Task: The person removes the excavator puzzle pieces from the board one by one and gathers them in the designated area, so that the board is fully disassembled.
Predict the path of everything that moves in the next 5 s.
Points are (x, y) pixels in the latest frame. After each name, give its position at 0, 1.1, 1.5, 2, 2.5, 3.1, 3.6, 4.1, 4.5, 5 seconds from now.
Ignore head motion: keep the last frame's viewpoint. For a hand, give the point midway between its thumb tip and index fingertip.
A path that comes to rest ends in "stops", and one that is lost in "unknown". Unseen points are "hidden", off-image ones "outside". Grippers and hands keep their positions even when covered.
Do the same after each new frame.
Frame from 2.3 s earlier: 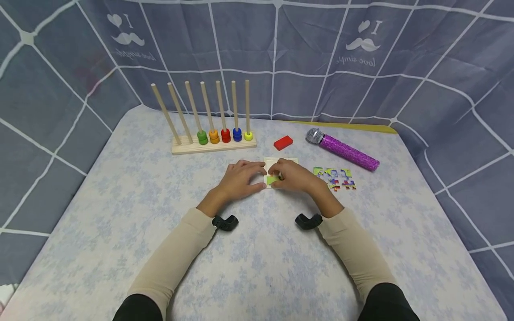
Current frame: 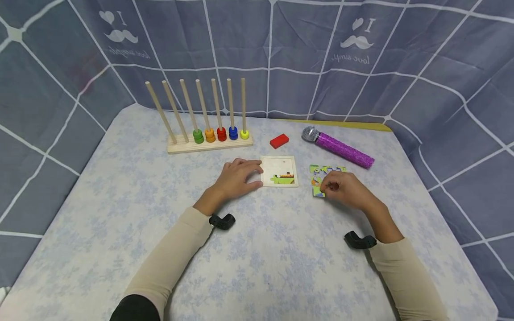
green and orange jigsaw edge piece: (278, 179) (278, 179) (278, 179) (278, 179) (278, 179) (278, 179) (278, 179) (314, 175) (334, 195) (333, 195)
right hand: (321, 191) (319, 193) (321, 191) (290, 183) (275, 180) (277, 180) (277, 179) (317, 177) (337, 197) (336, 197)

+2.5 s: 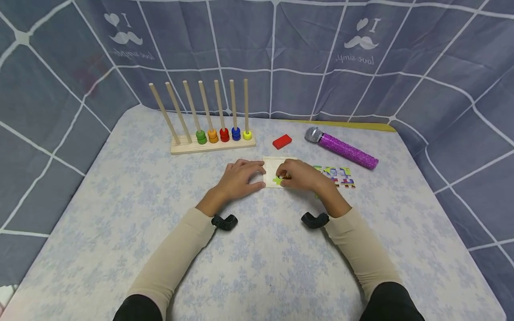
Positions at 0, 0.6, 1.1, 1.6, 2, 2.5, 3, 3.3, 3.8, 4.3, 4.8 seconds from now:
green and orange jigsaw edge piece: (279, 180) (280, 180) (281, 180) (317, 176) (337, 197) stops
right hand: (277, 181) (280, 181) (280, 180) (320, 179) (340, 199) (340, 199) (340, 198) (345, 190) (291, 181) stops

